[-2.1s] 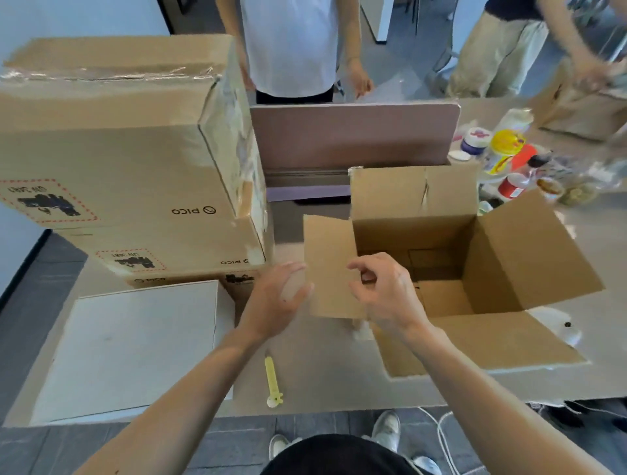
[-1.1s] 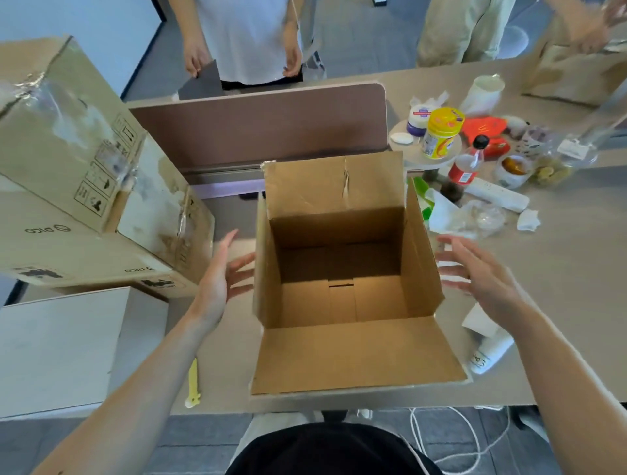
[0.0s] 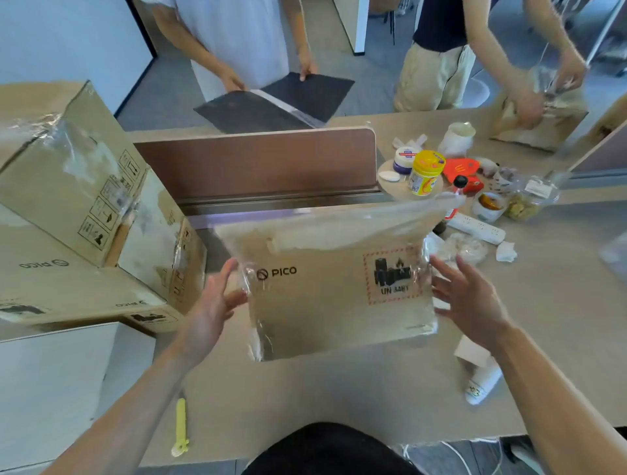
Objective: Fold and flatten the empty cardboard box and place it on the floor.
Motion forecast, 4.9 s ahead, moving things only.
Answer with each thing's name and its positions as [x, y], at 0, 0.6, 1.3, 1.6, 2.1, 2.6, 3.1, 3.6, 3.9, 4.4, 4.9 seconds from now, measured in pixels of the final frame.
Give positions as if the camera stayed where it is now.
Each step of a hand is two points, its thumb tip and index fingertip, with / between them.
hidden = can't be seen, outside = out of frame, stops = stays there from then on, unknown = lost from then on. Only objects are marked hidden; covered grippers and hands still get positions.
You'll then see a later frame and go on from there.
brown PICO cardboard box: [338, 284] [326, 285] [316, 282] [315, 282] [310, 307] [310, 340] stops
yellow utility knife: [180, 426] [180, 426] [180, 426] [180, 426] [180, 426] [180, 426] [180, 426] [176, 421] [187, 390] [234, 315] [256, 309]
left hand: [228, 275]/[239, 257] [242, 238]/[240, 236] [243, 234]/[233, 262] [234, 231]/[230, 258] [235, 254]/[237, 267] [247, 293]/[233, 290] [208, 345]/[210, 352] [187, 405]/[174, 398] [199, 373]/[179, 366] [240, 304]/[225, 288] [242, 340]/[238, 306]
right hand: [448, 256]/[422, 256] [405, 216]/[394, 210] [370, 232]/[377, 237] [376, 230]/[383, 231] [365, 261]/[383, 247] [359, 295]/[376, 279] [259, 332]/[263, 300] [256, 335]/[260, 308] [253, 334]/[258, 306] [238, 296]/[225, 311] [255, 310]/[255, 315]

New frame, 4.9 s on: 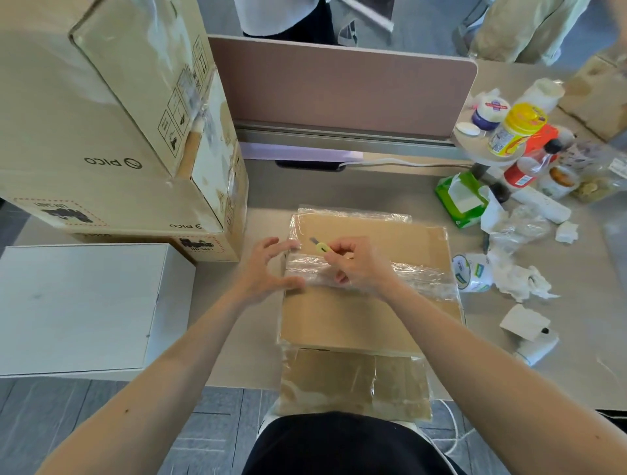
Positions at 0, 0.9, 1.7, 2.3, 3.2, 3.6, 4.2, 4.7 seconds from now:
yellow utility knife: [331, 252] [284, 257] [418, 278] [473, 278] [566, 299] [589, 307] [577, 298] [594, 301]
left hand: [310, 282]/[302, 246] [308, 287]/[302, 244] [311, 286]/[304, 246] [411, 305]/[389, 242] [423, 307]/[388, 241] [425, 279]/[391, 239] [423, 289]/[432, 233] [431, 280]/[435, 230]
right hand: [325, 252]/[324, 258] [303, 264]/[306, 263] [418, 270]/[419, 275] [431, 271]/[429, 276] [493, 288]/[477, 286] [503, 291]/[499, 289] [476, 286]/[470, 304] [475, 291]/[493, 309]

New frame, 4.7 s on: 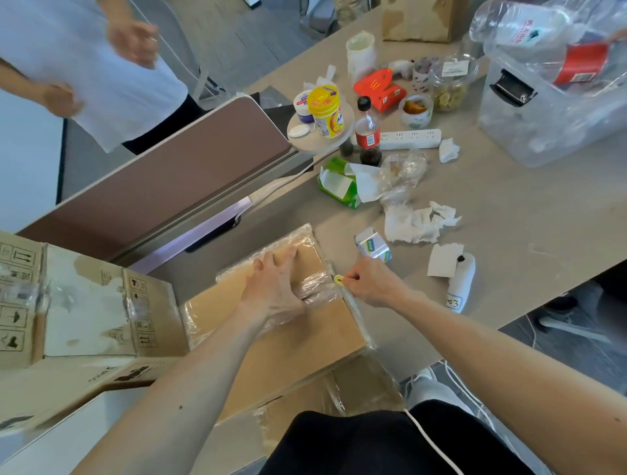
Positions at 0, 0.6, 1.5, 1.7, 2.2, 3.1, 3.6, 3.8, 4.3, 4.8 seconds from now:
yellow utility knife: [341, 280] [364, 305] [232, 333] [200, 354] [182, 356] [184, 376] [191, 395] [186, 412] [229, 432] [228, 442]
left hand: [304, 296]/[294, 247] [296, 301]/[292, 247] [245, 334]/[254, 333] [199, 351]/[207, 345] [182, 356]/[193, 372] [189, 373]/[176, 401] [194, 393]/[189, 424] [185, 414]/[198, 423] [233, 433]/[228, 442] [205, 405]/[199, 407]
right hand: [350, 279]/[363, 290] [371, 300]/[388, 317] [237, 323]/[234, 320] [221, 336]/[222, 327] [223, 351]/[222, 317] [218, 353]/[227, 314] [225, 350]/[229, 313] [225, 348]/[230, 313] [226, 350]/[230, 315] [230, 354]/[225, 315]

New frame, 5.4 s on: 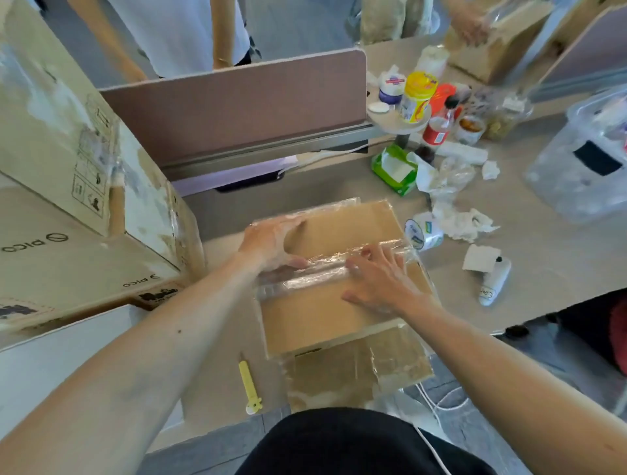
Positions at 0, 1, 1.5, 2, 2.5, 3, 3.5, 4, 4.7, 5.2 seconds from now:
brown PICO cardboard box: [338, 284] [340, 308] [337, 302] [339, 293] [337, 293] [338, 289] [342, 287] [340, 285] [363, 239] [372, 241]
left hand: [310, 266]/[302, 215] [317, 292]/[305, 217] [305, 219]/[291, 226] [294, 204]/[270, 192] [315, 239]/[280, 203] [257, 234]/[261, 195] [229, 261]/[214, 219] [256, 220]/[247, 241] [239, 160]/[244, 176] [315, 167]/[319, 171]
right hand: [341, 294]/[347, 265] [367, 342]/[385, 306] [357, 314]/[382, 258] [367, 316]/[383, 261] [367, 320]/[383, 261] [389, 298]/[392, 254] [460, 272]/[446, 302] [444, 272]/[436, 289] [492, 223]/[475, 247] [467, 201]/[466, 221]

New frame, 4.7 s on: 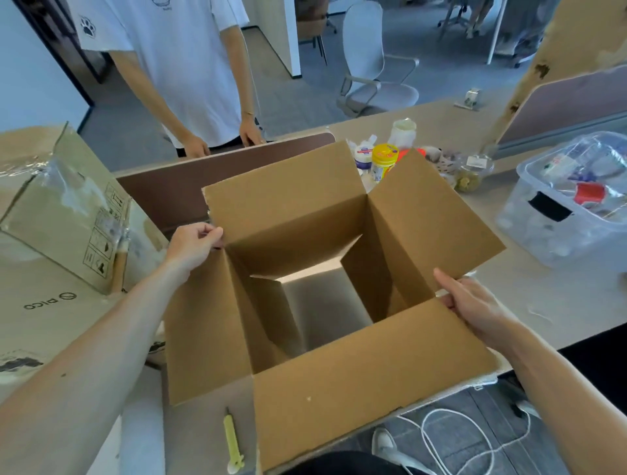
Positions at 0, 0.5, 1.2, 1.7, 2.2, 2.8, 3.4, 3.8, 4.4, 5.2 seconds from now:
brown PICO cardboard box: [328, 289] [334, 291] [323, 304] [324, 302] [326, 263] [342, 286] [333, 326] [320, 327] [319, 323] [316, 321]
left hand: [222, 227]/[226, 239] [279, 230]/[283, 232] [335, 236]/[342, 236] [347, 243]/[350, 235] [289, 210]/[296, 207] [272, 263]/[273, 253] [267, 329]/[253, 326] [252, 336]/[245, 338] [279, 264]/[267, 259] [279, 263]/[268, 253]
right hand: [432, 270]/[426, 292] [408, 252]/[409, 269] [391, 252]/[375, 232] [344, 261]/[358, 224] [389, 276]/[370, 281] [400, 275]/[404, 286] [380, 298]/[386, 298] [380, 315]/[385, 313] [320, 251]/[326, 241] [313, 255]/[317, 241]

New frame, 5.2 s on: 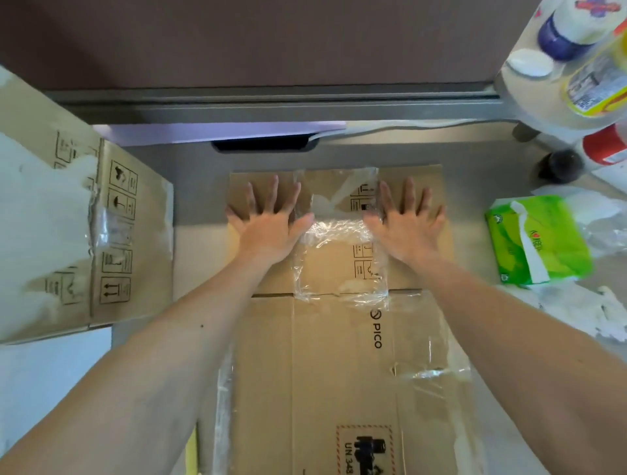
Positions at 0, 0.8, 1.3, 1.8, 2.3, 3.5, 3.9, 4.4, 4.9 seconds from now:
brown PICO cardboard box: [343, 323] [343, 322] [343, 328] [346, 342] [348, 335] [344, 345] [410, 447] hidden hidden
left hand: [309, 211]/[296, 183] [317, 298]/[300, 261] [320, 302]/[302, 264] [316, 417]/[297, 371] [313, 409]/[299, 370] [235, 273]/[223, 283] [152, 369]/[149, 340] unknown
right hand: [369, 211]/[384, 183] [370, 295]/[389, 261] [372, 296]/[390, 260] [389, 427]/[404, 384] [385, 420]/[404, 378] [433, 288]/[453, 302] outside unknown

